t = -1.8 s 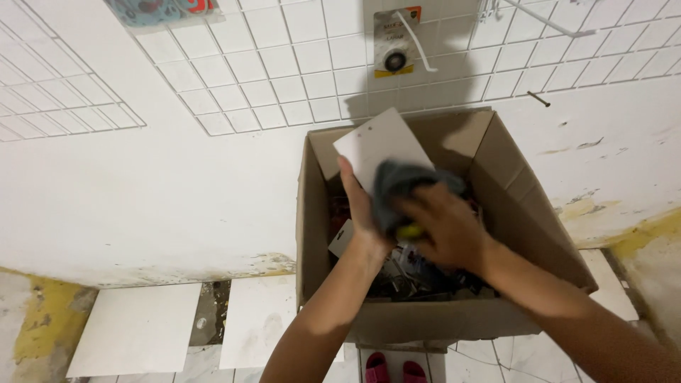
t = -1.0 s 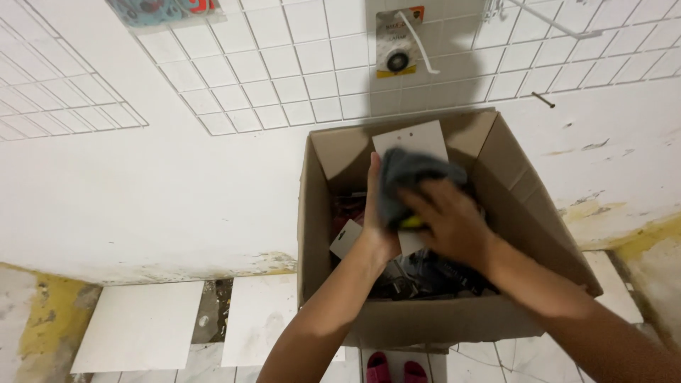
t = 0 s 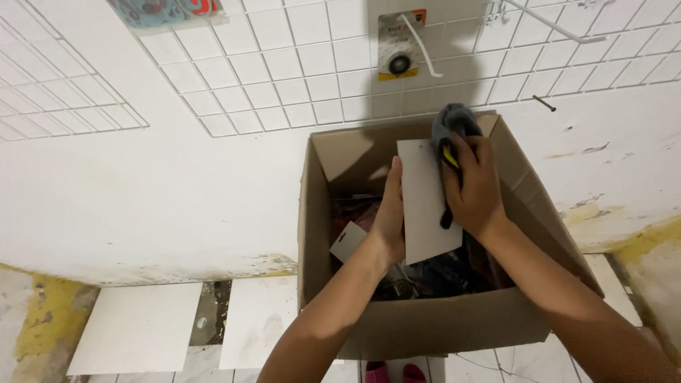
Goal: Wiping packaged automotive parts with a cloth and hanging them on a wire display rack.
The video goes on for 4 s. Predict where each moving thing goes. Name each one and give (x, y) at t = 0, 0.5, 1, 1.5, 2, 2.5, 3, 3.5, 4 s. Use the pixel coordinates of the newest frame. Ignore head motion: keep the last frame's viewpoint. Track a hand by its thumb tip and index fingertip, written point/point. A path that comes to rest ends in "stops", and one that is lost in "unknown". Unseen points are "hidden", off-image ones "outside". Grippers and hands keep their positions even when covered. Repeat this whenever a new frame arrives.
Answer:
carded pack of black oil seals: (430, 200) (431, 198) (430, 204) (432, 205) (430, 198) (421, 194) (414, 183) (395, 171) (393, 175)
gray cloth bunched with a yellow-black tool: (454, 144) (451, 147) (425, 166) (431, 165) (430, 163) (447, 151) (419, 181) (406, 202) (418, 180)
left hand: (393, 156)/(427, 174) (402, 146)/(414, 170) (408, 143)/(417, 169) (403, 158)/(423, 177) (393, 156)/(433, 173) (375, 150)/(428, 160) (356, 159)/(414, 164) (325, 166)/(383, 154) (355, 161)/(393, 151)
right hand: (444, 173)/(444, 141) (444, 181)/(447, 147) (426, 195)/(421, 160) (433, 195)/(429, 159) (430, 195)/(427, 158) (436, 173)/(435, 147) (414, 222)/(406, 184) (413, 234)/(398, 202) (398, 240)/(408, 174)

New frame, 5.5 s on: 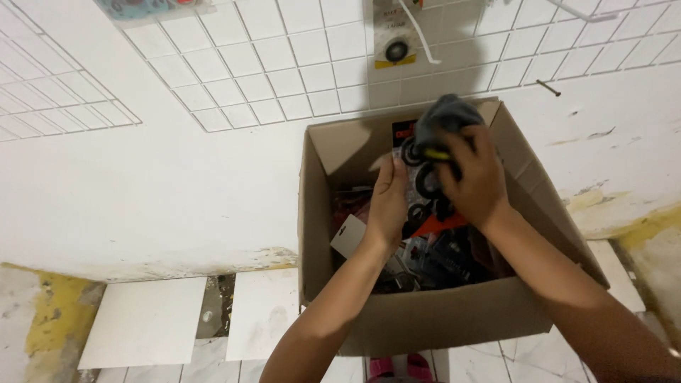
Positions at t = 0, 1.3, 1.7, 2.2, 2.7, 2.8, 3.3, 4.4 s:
carded pack of black oil seals: (430, 179) (427, 176) (426, 177) (426, 179) (418, 159) (413, 151) (407, 150) (415, 154)
gray cloth bunched with a yellow-black tool: (447, 132) (462, 126) (451, 135) (438, 146) (420, 169) (424, 158) (437, 146) (431, 153)
left hand: (402, 153)/(394, 144) (392, 157)/(382, 153) (390, 159)/(379, 156) (394, 161)/(383, 153) (375, 150)/(369, 148) (372, 152)/(367, 148) (364, 150)/(361, 138) (366, 146)/(362, 142)
right hand: (441, 166)/(438, 139) (448, 157)/(450, 125) (441, 169)/(441, 136) (430, 183)/(425, 147) (415, 202)/(406, 171) (423, 188)/(419, 157) (429, 181)/(427, 151) (428, 182)/(425, 153)

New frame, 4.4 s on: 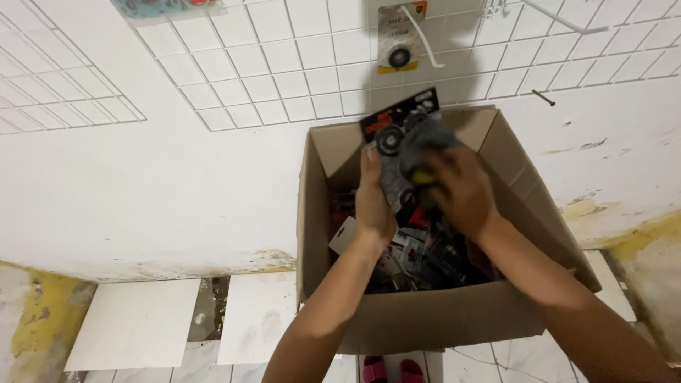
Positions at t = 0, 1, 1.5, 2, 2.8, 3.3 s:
carded pack of black oil seals: (414, 154) (426, 179) (437, 184) (399, 160) (370, 145) (383, 146)
gray cloth bunched with a yellow-black tool: (430, 154) (444, 141) (430, 156) (432, 157) (420, 177) (462, 157)
left hand: (367, 145)/(362, 142) (392, 158)/(387, 155) (395, 158)/(398, 150) (361, 137)/(353, 133) (318, 148)/(322, 141) (346, 147)/(365, 126)
right hand: (426, 183)/(423, 154) (435, 172)/(439, 146) (425, 179)/(422, 149) (429, 179)/(428, 154) (420, 196)/(402, 181) (466, 173)/(466, 141)

